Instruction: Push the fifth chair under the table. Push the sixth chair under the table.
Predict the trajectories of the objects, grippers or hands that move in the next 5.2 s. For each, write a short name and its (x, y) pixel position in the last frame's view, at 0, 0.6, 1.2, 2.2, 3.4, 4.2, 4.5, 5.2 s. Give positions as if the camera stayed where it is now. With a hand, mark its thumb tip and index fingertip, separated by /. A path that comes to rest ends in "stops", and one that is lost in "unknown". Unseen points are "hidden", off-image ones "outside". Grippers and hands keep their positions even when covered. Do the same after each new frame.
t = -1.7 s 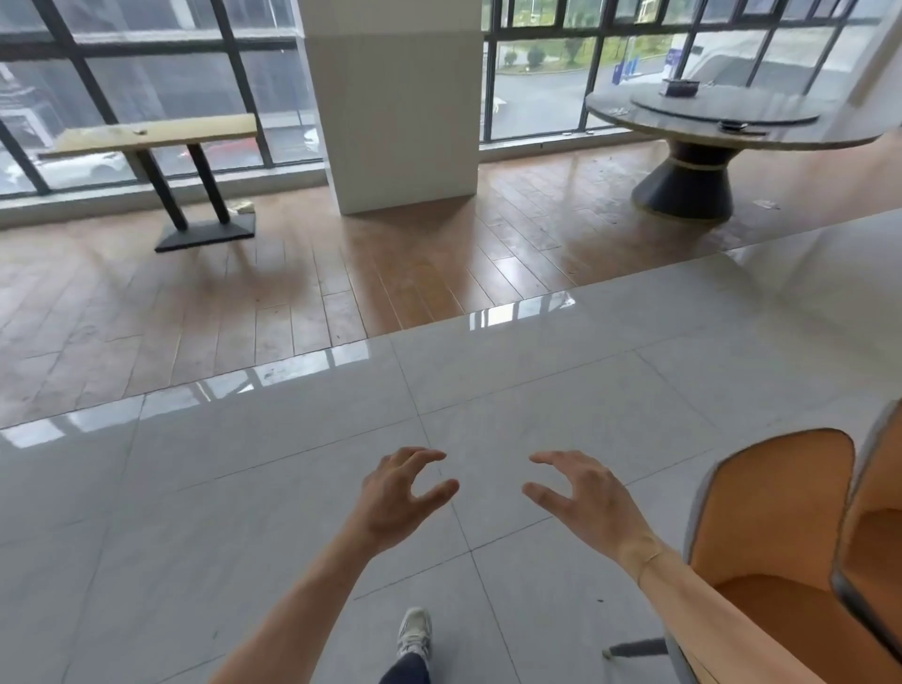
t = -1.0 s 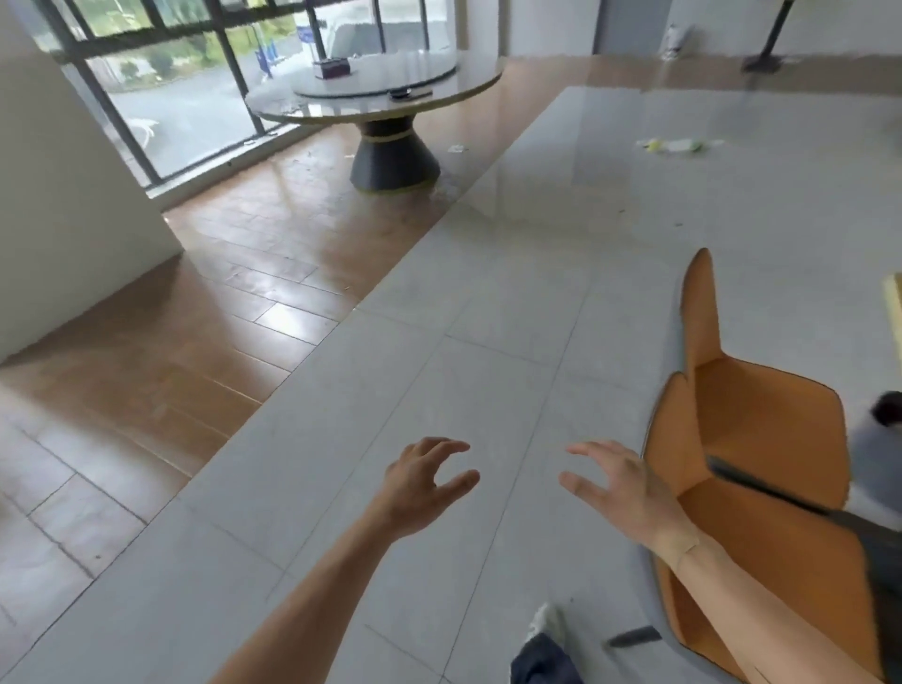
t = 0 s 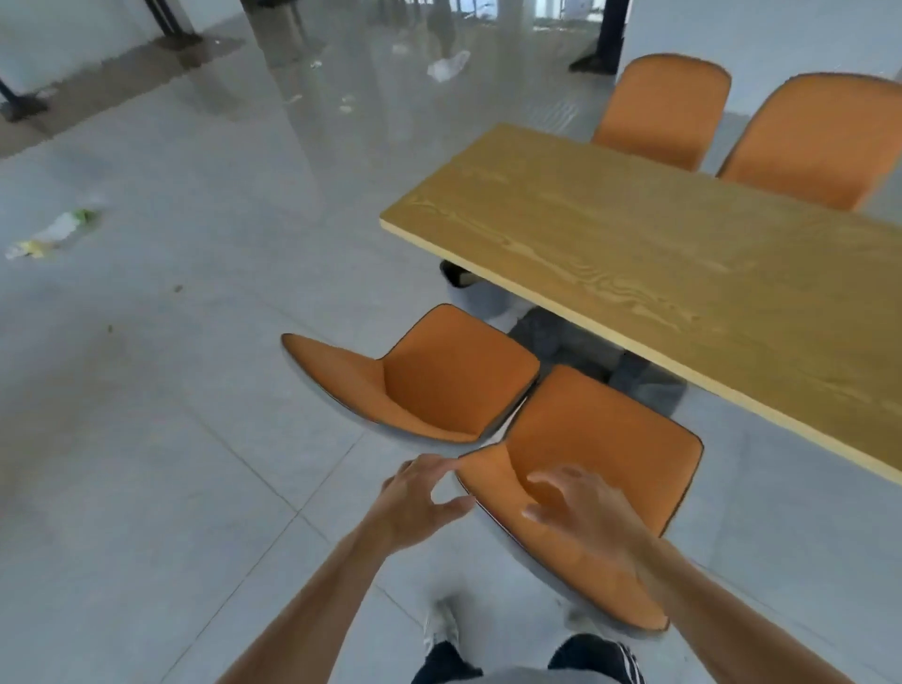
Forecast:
orange chair with grey back: (585, 472) (575, 483) (575, 482) (583, 465) (566, 446) stops
left hand: (475, 497)/(462, 463) (507, 541)/(513, 501) (512, 540)/(515, 501) (519, 509)/(521, 479) (407, 466)/(407, 432) (146, 391)/(163, 371) (203, 357)/(218, 341) (285, 361)/(309, 351)
right hand: (523, 509)/(529, 478) (557, 583)/(590, 564) (539, 577)/(584, 554) (550, 545)/(590, 525) (467, 484)/(493, 466) (204, 377)/(228, 360) (257, 353)/(280, 346) (312, 393)/(351, 386)

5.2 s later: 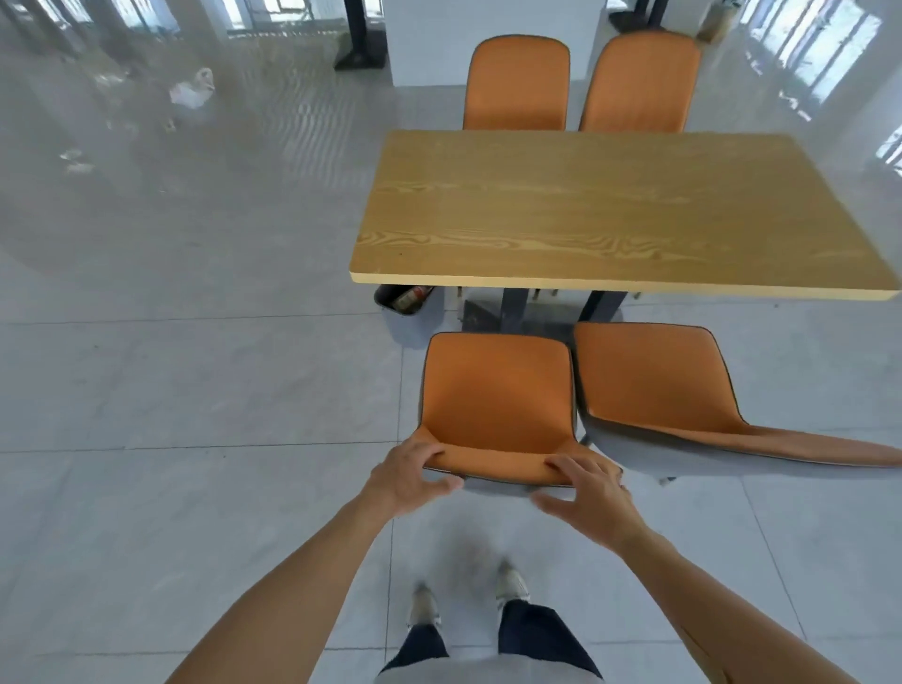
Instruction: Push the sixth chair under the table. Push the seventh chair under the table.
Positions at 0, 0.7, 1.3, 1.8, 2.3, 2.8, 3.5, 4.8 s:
orange chair with grey back: (498, 416) (498, 414) (506, 392) (509, 386) (515, 383) (522, 384) (424, 380) (424, 380)
left hand: (466, 481)/(450, 454) (484, 481)/(468, 451) (498, 458)/(481, 430) (500, 448)/(482, 424) (500, 448)/(482, 425) (494, 443)/(475, 420) (252, 433)/(252, 422) (45, 146)/(50, 143)
right hand: (535, 494)/(547, 460) (519, 495)/(541, 456) (537, 465)/(553, 432) (539, 457)/(553, 425) (541, 455)/(555, 428) (546, 448)/(553, 426) (308, 413)/(320, 396) (118, 130)/(128, 124)

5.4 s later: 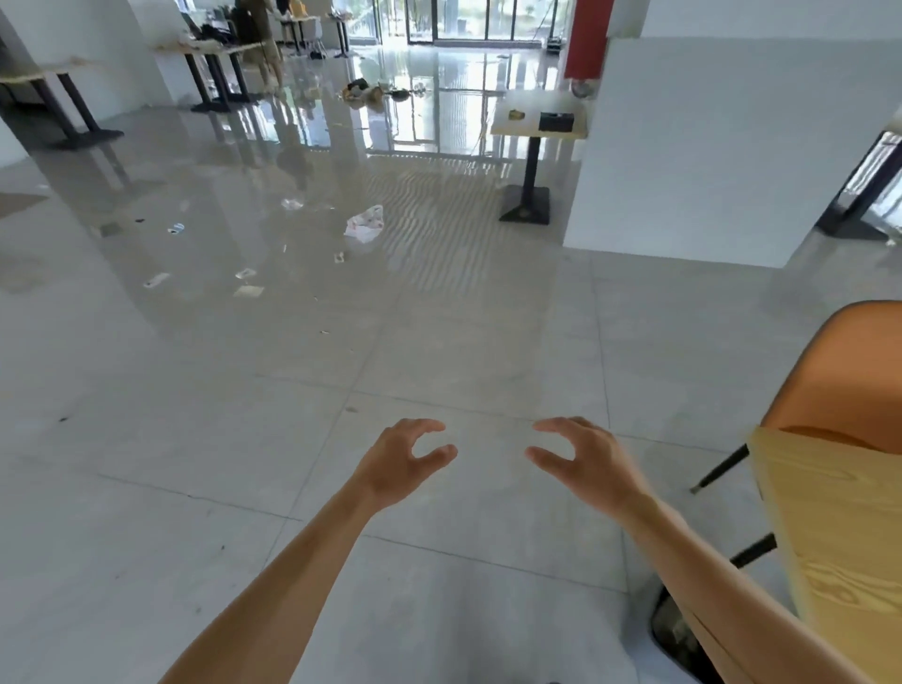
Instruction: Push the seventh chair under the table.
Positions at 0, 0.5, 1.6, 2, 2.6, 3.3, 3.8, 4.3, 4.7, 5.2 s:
orange chair with grey back: (839, 395) (839, 395) (839, 395) (839, 395) (839, 395) (839, 395) (839, 395) (881, 419) (876, 426) (873, 446)
left hand: (459, 442)/(450, 422) (567, 321)/(559, 314) (675, 220)/(671, 231) (741, 213)/(737, 219) (827, 215)/(826, 221) outside outside outside outside outside
right hand: (533, 444)/(536, 422) (615, 332)/(619, 327) (705, 233)/(715, 240) (765, 223)/(771, 232) (851, 224)/(856, 232) outside outside outside/(881, 324) outside/(891, 332) outside/(894, 341)

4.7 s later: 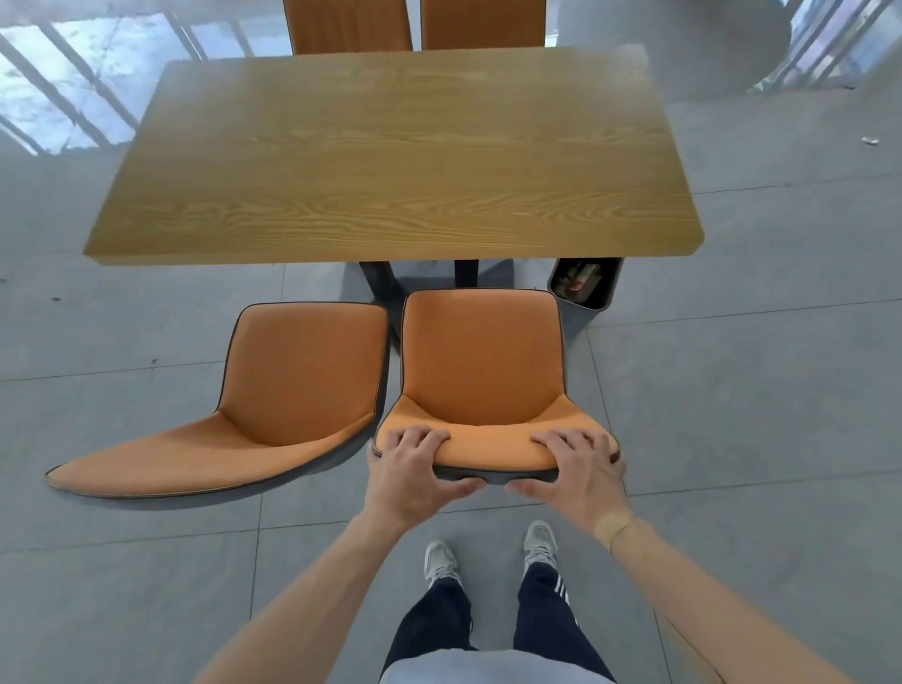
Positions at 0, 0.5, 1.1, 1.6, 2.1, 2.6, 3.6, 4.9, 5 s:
orange chair with grey back: (483, 388) (488, 368) (489, 369) (486, 369) stops
left hand: (482, 477)/(448, 431) (494, 443)/(460, 407) (486, 452)/(455, 415) (473, 452)/(442, 411) (223, 528)/(212, 482) (98, 529)/(91, 495) (95, 501)/(134, 458) (119, 489)/(142, 449) (121, 484)/(144, 445)
right hand: (508, 480)/(533, 435) (522, 442)/(541, 405) (513, 451)/(536, 414) (503, 455)/(527, 416) (252, 531)/(279, 471) (149, 515)/(176, 470) (135, 501)/(223, 458) (126, 490)/(216, 444) (130, 485)/(218, 440)

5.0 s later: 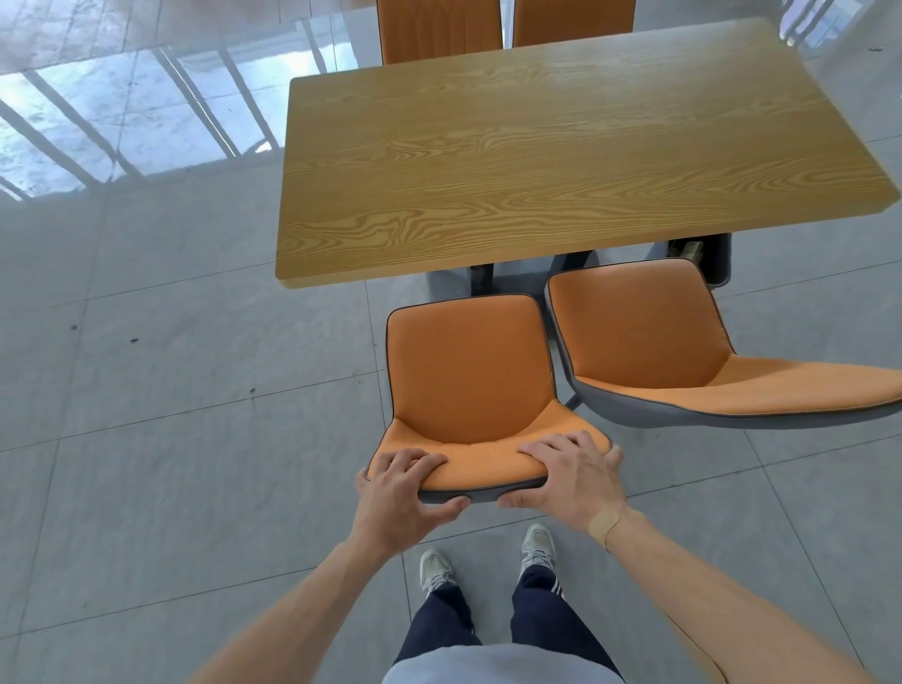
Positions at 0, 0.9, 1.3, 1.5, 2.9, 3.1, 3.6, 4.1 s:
orange chair with grey back: (474, 403) (480, 384) (484, 386) (487, 386) (480, 379) stops
left hand: (465, 498)/(444, 458) (482, 466)/(460, 434) (497, 471)/(473, 439) (504, 472)/(478, 441) (488, 473)/(480, 440) (497, 475)/(479, 439) (484, 470)/(469, 441) (486, 471)/(470, 440)
right hand: (496, 495)/(520, 444) (513, 462)/(534, 422) (530, 467)/(547, 423) (536, 467)/(551, 425) (534, 470)/(558, 431) (533, 470)/(553, 427) (519, 467)/(541, 429) (525, 467)/(545, 424)

